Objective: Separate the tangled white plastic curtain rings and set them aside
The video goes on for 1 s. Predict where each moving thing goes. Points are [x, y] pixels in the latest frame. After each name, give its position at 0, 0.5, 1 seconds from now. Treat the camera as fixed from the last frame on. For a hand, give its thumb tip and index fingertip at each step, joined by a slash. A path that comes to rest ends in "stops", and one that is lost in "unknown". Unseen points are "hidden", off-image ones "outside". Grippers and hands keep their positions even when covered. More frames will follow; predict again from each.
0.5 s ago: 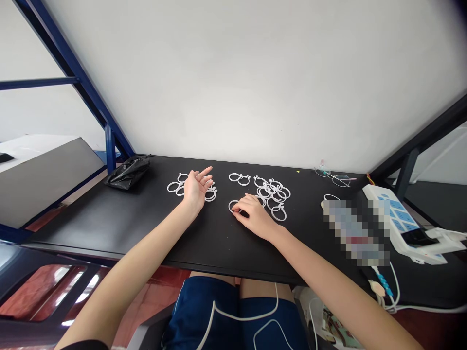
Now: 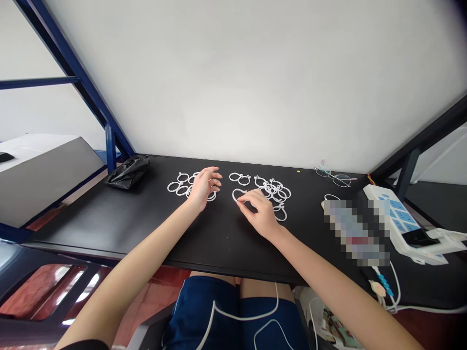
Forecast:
left hand: [214, 170]/[218, 169] [240, 186]/[244, 191] [239, 189]/[240, 191]

